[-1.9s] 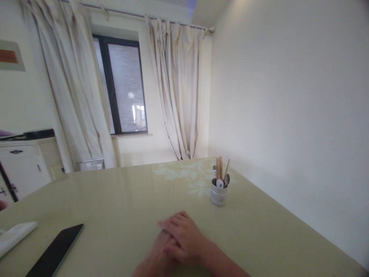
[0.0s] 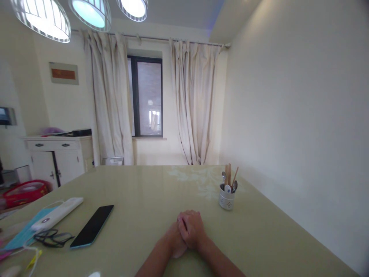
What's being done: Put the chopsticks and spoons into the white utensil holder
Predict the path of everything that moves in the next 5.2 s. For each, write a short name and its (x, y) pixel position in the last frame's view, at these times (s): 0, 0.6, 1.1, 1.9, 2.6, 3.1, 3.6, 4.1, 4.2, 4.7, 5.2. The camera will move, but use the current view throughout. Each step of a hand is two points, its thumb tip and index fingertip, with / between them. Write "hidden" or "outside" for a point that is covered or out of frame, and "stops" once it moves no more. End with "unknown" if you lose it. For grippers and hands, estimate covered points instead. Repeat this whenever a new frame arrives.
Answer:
white utensil holder: (227, 199) (227, 199) (227, 199) (227, 199) (225, 198) (188, 212) (174, 228) (174, 229) stops
bundle of wooden chopsticks: (228, 176) (228, 176) (228, 176) (228, 176) (228, 176) (228, 176) (228, 176) (168, 201) (167, 201) (167, 204) (168, 204)
slim long metal spoon: (223, 177) (223, 177) (223, 177) (223, 177) (223, 177) (223, 177) (223, 177) (170, 204) (170, 204) (170, 204) (178, 203)
left hand: (194, 237)/(204, 222) (194, 237)/(203, 230) (194, 236)/(202, 226) (191, 232)/(199, 220) (184, 208)/(178, 219) (172, 196)/(173, 202) (162, 190)/(171, 191) (167, 193)/(177, 194) (168, 194)/(177, 194) (167, 197)/(179, 196) (175, 201)/(177, 197)
right hand: (179, 221)/(179, 225) (178, 225)/(180, 228) (178, 223)/(180, 226) (177, 219)/(176, 218) (218, 194)/(231, 193) (182, 212)/(188, 200) (165, 241)/(171, 204) (165, 245)/(170, 203) (166, 245)/(170, 202) (166, 246)/(167, 205) (166, 246)/(170, 202)

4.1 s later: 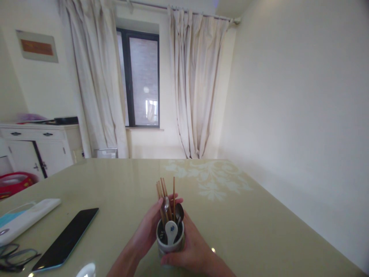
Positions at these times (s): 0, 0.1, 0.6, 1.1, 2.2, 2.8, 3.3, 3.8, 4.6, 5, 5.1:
white utensil holder: (171, 241) (171, 241) (171, 242) (171, 245) (172, 243) (171, 242) (171, 242) (171, 240) (183, 221) (185, 218) (185, 217)
bundle of wooden chopsticks: (164, 202) (163, 202) (163, 205) (164, 206) (161, 207) (159, 208) (159, 209) (146, 206) (145, 195) (154, 196) (157, 203)
slim long metal spoon: (167, 207) (167, 207) (167, 208) (176, 209) (195, 195) stops
left hand: (163, 196)/(176, 196) (164, 198)/(175, 196) (163, 202)/(177, 199) (173, 208)/(175, 200) (168, 200)/(170, 199) (167, 198)/(170, 210) (167, 199)/(170, 215) (147, 194)/(152, 202) (154, 194)/(154, 193) (153, 203)/(156, 203) (149, 209)/(156, 207)
right hand: (159, 268)/(166, 208) (160, 269)/(166, 207) (160, 270)/(163, 211) (160, 271)/(166, 207) (161, 269)/(167, 207) (162, 270)/(169, 204) (162, 270)/(167, 206) (161, 260)/(164, 222) (175, 230)/(180, 209) (178, 226)/(184, 206) (178, 225)/(184, 206)

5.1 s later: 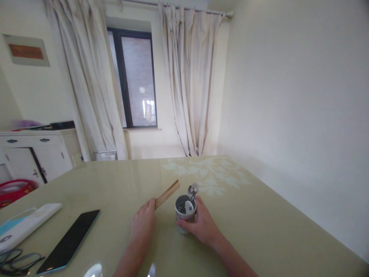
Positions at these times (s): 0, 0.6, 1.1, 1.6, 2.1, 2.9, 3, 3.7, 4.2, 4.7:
white utensil holder: (186, 214) (186, 214) (185, 220) (188, 223) (192, 233) stops
bundle of wooden chopsticks: (158, 202) (158, 212) (160, 211) stops
slim long metal spoon: (194, 191) (194, 191) (194, 191) (193, 195) (212, 196) (186, 204) (185, 205) (148, 199) (150, 201) (154, 205)
larger metal spoon: (190, 193) (190, 193) (190, 193) (190, 193) (190, 193) (190, 193) (190, 193) (190, 193) (199, 215) (210, 204)
left hand: (150, 208)/(157, 206) (161, 214)/(157, 201) (164, 209)/(162, 203) (182, 211)/(184, 203) (186, 221)/(188, 207) (177, 213)/(180, 208) (174, 213)/(179, 208) (142, 202)/(143, 205) (143, 204)/(145, 206) (146, 207)/(149, 207)
right hand: (179, 222)/(184, 203) (178, 222)/(184, 203) (180, 237)/(183, 203) (192, 196)/(191, 196) (228, 186)/(231, 185) (193, 197)/(194, 201) (192, 198)/(193, 201) (200, 190)/(193, 200) (197, 196)/(194, 199) (221, 187)/(219, 189)

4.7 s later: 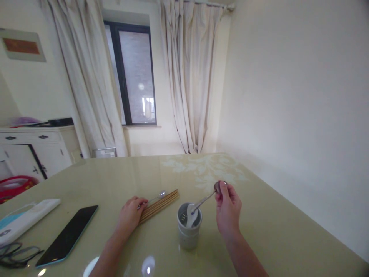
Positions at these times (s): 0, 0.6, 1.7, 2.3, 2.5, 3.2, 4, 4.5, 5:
larger metal spoon: (205, 199) (179, 199) (163, 198) (157, 203) stops
white ceramic soup spoon: (191, 215) (191, 215) (191, 215) (189, 215) (189, 214) (186, 196) (143, 196) (146, 196) (150, 194)
left hand: (144, 202)/(147, 203) (155, 201)/(159, 198) (155, 198)/(158, 197) (143, 204)/(145, 204) (150, 199)/(153, 198) (172, 205)/(175, 194) (133, 199)/(137, 199) (136, 201)/(139, 203) (149, 200)/(151, 199)
right hand: (218, 183)/(217, 185) (192, 191)/(192, 193) (192, 189)/(190, 192) (189, 203)/(192, 200) (189, 207)/(192, 202) (196, 189)/(197, 192) (191, 191)/(188, 196) (200, 189)/(189, 199) (198, 229)/(183, 202)

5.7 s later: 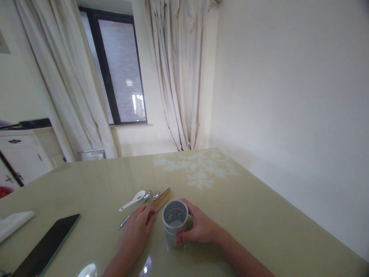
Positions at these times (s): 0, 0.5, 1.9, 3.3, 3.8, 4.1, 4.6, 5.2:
single wooden chopstick: hidden hidden (197, 182) (179, 199) stops
single wooden chopstick: hidden hidden hidden (171, 198) (207, 179) (210, 183) (186, 198) (180, 200)
left hand: (153, 214)/(155, 216) (155, 217)/(156, 221) (153, 213)/(156, 214) (163, 210)/(168, 205) (153, 204)/(159, 202) (151, 210)/(154, 213) (152, 211)/(156, 213) (162, 209)/(166, 211)
right hand: (175, 245)/(172, 210) (183, 259)/(168, 213) (240, 199)/(209, 167) (186, 192)/(180, 200) (214, 173)/(210, 177) (220, 173)/(215, 178) (185, 193)/(188, 201) (181, 194)/(182, 208)

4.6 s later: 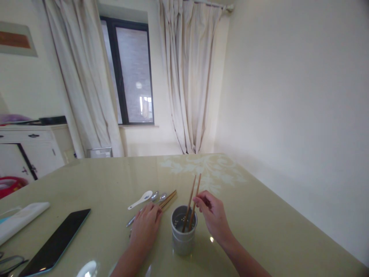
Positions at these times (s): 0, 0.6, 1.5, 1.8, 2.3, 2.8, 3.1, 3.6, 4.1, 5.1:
single wooden chopstick: hidden (174, 207) (213, 194) (203, 200) (192, 202) stops
single wooden chopstick: hidden hidden hidden hidden hidden (166, 208) (169, 204) (185, 202) (234, 182) (195, 197)
left hand: (158, 212)/(161, 215) (169, 211)/(172, 213) (155, 213)/(158, 214) (157, 214)/(160, 214) (157, 213)/(160, 214) (158, 212)/(162, 214) (162, 208)/(167, 210) (169, 210)/(175, 208) (154, 212)/(157, 214) (163, 209)/(166, 209)
right hand: (194, 196)/(196, 205) (189, 198)/(189, 212) (225, 181)/(222, 181) (207, 189)/(202, 187) (193, 199)/(193, 195) (193, 198)/(192, 193) (192, 197)/(189, 204) (197, 191)/(195, 196) (248, 177)/(244, 173) (196, 199)/(192, 191)

